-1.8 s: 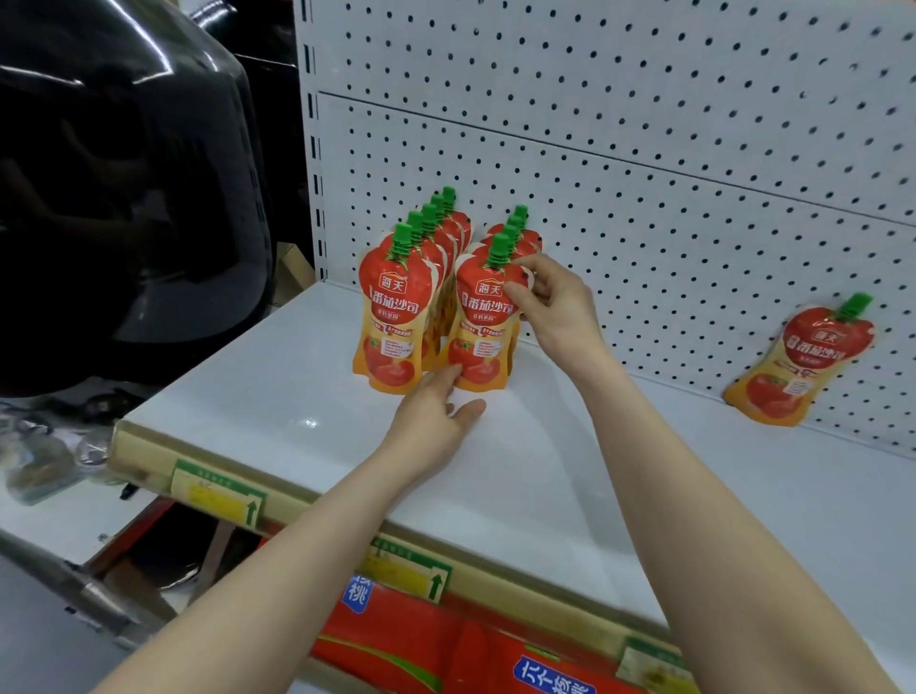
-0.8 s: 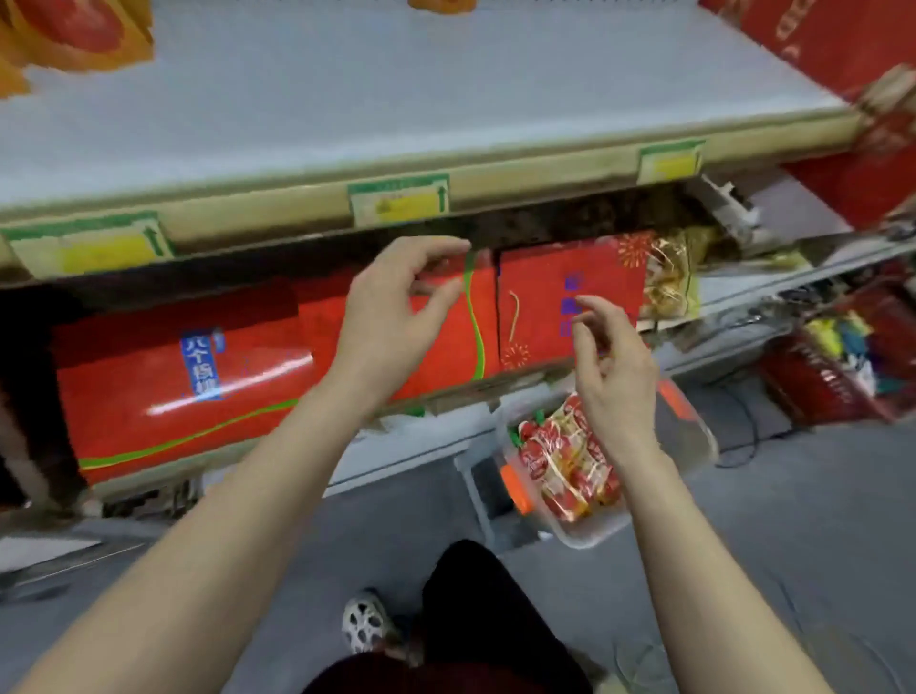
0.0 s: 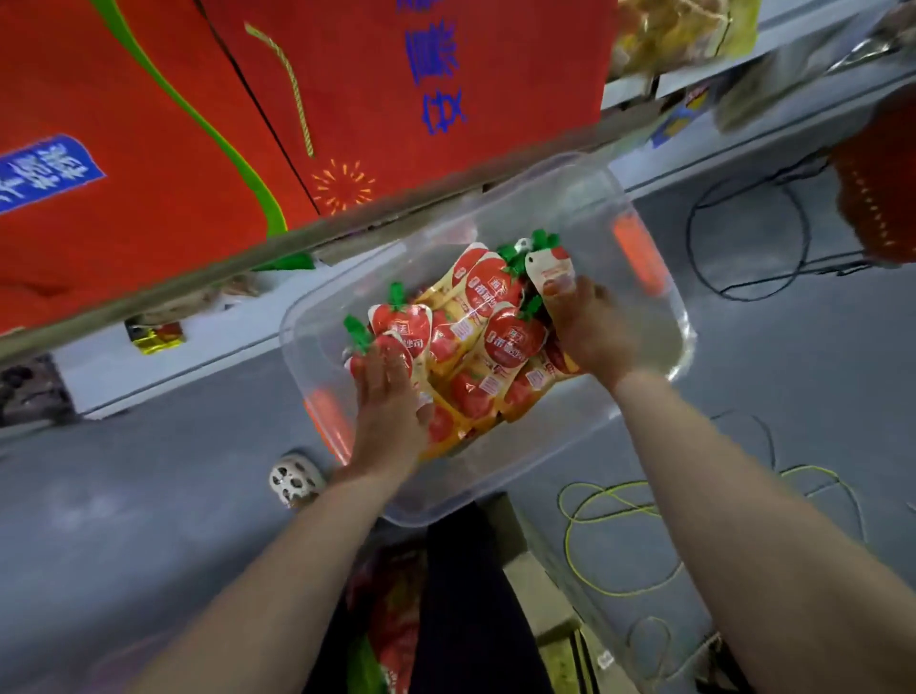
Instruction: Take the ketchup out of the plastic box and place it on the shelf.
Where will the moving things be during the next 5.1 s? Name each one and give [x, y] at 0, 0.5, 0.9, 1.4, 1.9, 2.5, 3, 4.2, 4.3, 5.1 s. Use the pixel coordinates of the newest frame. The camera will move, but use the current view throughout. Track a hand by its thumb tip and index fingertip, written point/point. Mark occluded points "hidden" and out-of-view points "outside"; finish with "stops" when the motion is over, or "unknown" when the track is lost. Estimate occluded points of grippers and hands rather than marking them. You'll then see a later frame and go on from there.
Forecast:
red ketchup pouch with green cap: [558, 293] [573, 287] [575, 317] [561, 318] hidden hidden hidden hidden hidden hidden
red ketchup pouch with green cap: [495, 361] [503, 354] [516, 359] [413, 355] hidden hidden hidden hidden hidden hidden
left hand: [424, 400]/[387, 340] [491, 361]/[489, 320] [518, 364]/[498, 334] [436, 343]/[418, 315] outside unknown
right hand: [556, 303]/[571, 285] [559, 304]/[575, 291] [562, 314]/[579, 293] [543, 297]/[553, 290] unknown

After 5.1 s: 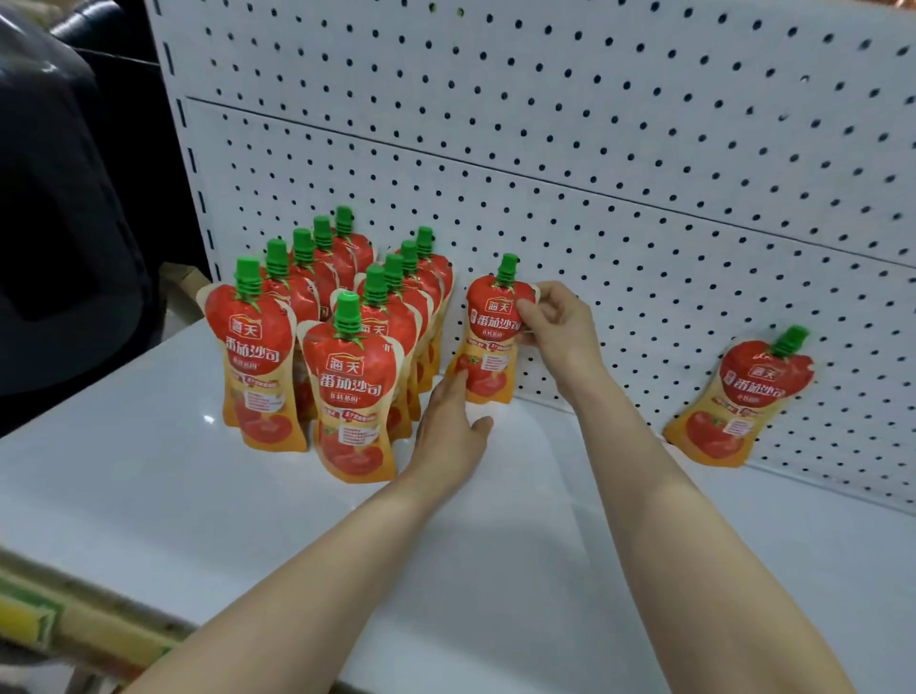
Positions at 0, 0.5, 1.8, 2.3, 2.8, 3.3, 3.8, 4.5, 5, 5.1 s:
red ketchup pouch with green cap: hidden hidden hidden hidden hidden outside outside outside outside [552, 543]
red ketchup pouch with green cap: hidden hidden outside outside outside outside outside outside outside [272, 612]
left hand: [489, 416]/[462, 365] [489, 417]/[463, 367] outside outside outside outside outside outside [293, 650]/[307, 619] [288, 553]/[301, 530]
right hand: [522, 301]/[520, 301] [532, 325]/[541, 298] outside outside outside outside outside outside [605, 615]/[621, 615] [563, 487]/[574, 487]

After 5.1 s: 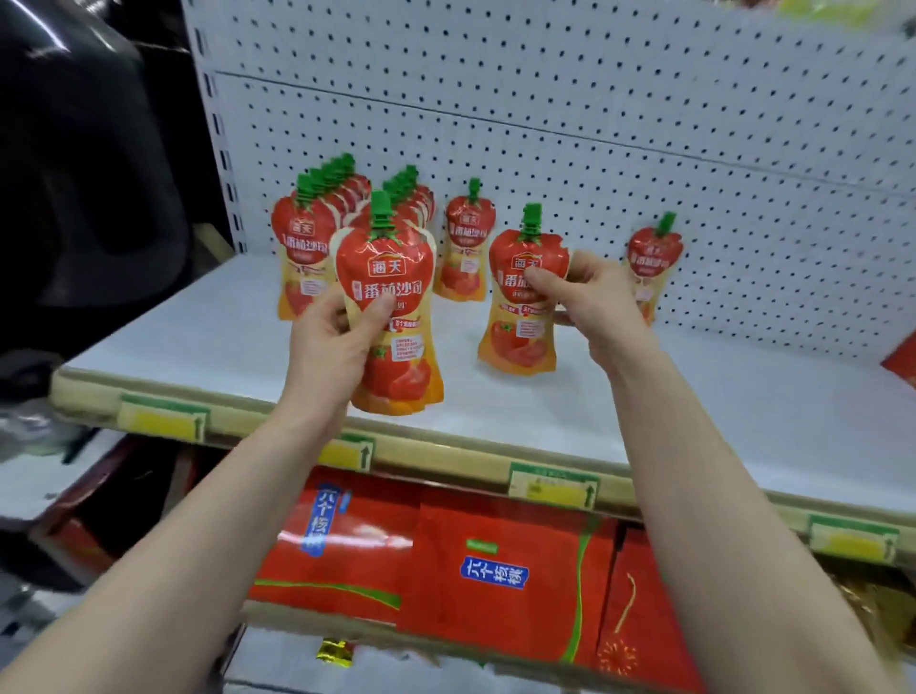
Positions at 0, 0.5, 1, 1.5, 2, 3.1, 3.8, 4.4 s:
red ketchup pouch with green cap: [524, 299] [472, 256] [465, 249] [474, 213] [474, 213] hidden hidden hidden
red ketchup pouch with green cap: [389, 313] [383, 303] [394, 311] [458, 323] [479, 290] [448, 273] stops
left hand: [390, 294]/[392, 286] [384, 270]/[380, 258] [398, 274]/[395, 261] [469, 292]/[467, 279] [475, 340]/[459, 308] [484, 347]/[490, 322] outside outside
right hand: [527, 274]/[532, 271] [477, 239]/[482, 239] [467, 237]/[480, 229] [482, 271]/[477, 263] [495, 245]/[498, 239] [566, 300]/[560, 294] outside outside

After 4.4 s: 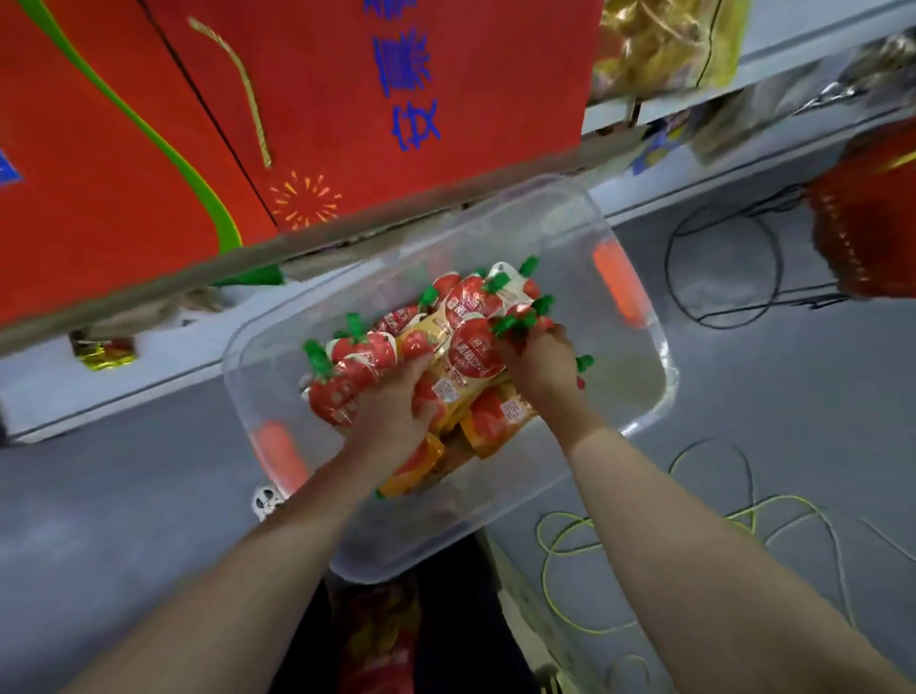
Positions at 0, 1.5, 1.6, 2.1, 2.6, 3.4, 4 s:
red ketchup pouch with green cap: [465, 365] [434, 331] [403, 344] hidden hidden hidden hidden
red ketchup pouch with green cap: [441, 326] [298, 400] [243, 408] hidden hidden hidden hidden
left hand: [439, 399]/[434, 349] [269, 372]/[283, 354] [207, 382]/[221, 364] unknown
right hand: [500, 343]/[521, 336] [413, 338]/[435, 305] [383, 352]/[400, 330] unknown

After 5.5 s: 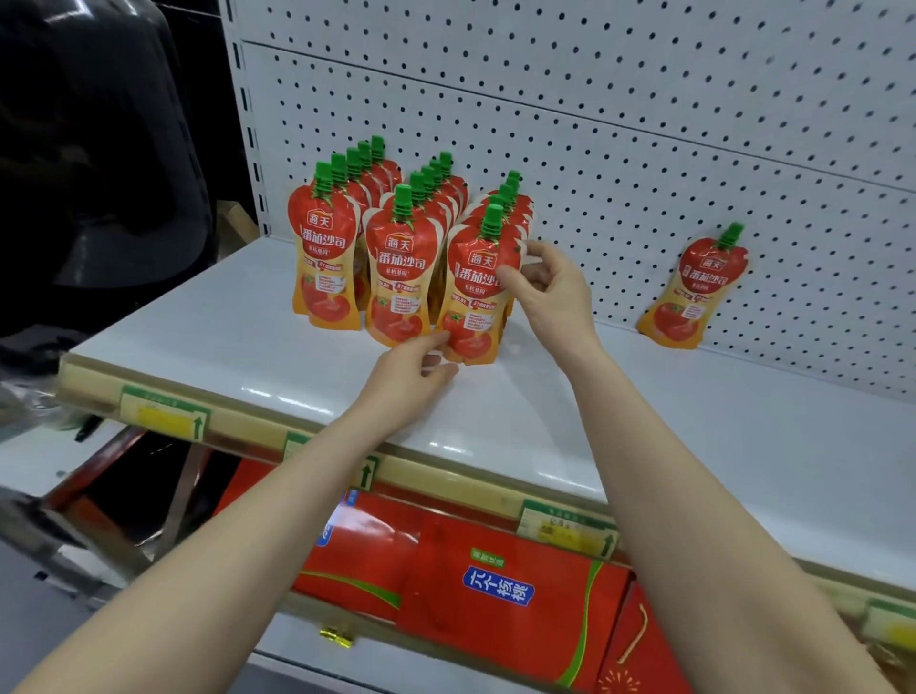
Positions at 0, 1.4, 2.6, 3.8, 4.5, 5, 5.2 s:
red ketchup pouch with green cap: [478, 292] hidden hidden hidden hidden [485, 269] [485, 269]
red ketchup pouch with green cap: hidden outside outside outside outside [724, 598] [665, 404]
red ketchup pouch with green cap: hidden outside outside outside outside [533, 559] [498, 402]
left hand: [454, 361]/[449, 329] outside outside outside outside [524, 492]/[538, 477] [492, 375]/[499, 359]
right hand: [502, 264]/[509, 250] outside outside outside outside [735, 529]/[731, 504] [688, 354]/[677, 348]

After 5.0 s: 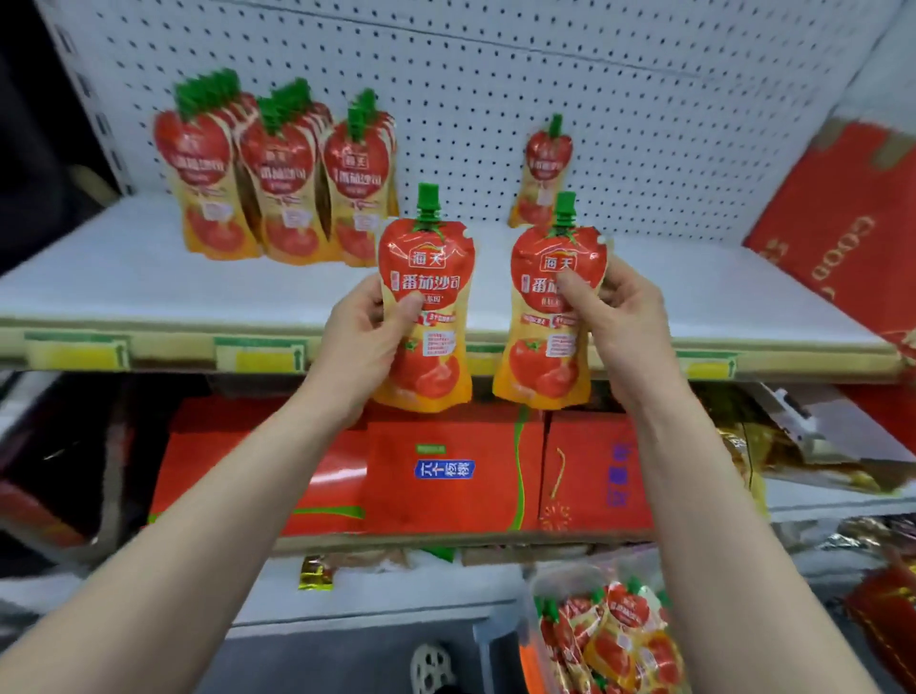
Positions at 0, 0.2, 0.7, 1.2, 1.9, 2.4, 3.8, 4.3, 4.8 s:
red ketchup pouch with green cap: [551, 312] [503, 215] [443, 170] [435, 157] [435, 157] [435, 157] hidden hidden hidden
red ketchup pouch with green cap: [425, 310] [385, 236] [382, 194] [401, 204] [475, 184] [441, 163] [458, 186] hidden hidden
left hand: [418, 296]/[427, 284] [379, 228]/[382, 216] [371, 191]/[373, 174] [390, 203]/[388, 190] [450, 233]/[440, 212] [447, 227]/[423, 207] [525, 313]/[538, 293] [604, 598]/[609, 572] [605, 653]/[571, 620]
right hand: [558, 281]/[557, 273] [516, 185]/[509, 184] [449, 151]/[450, 154] [451, 146]/[461, 141] [484, 163]/[482, 161] [451, 141]/[446, 144] [613, 336]/[610, 321] [685, 664]/[685, 651] [614, 616]/[643, 615]

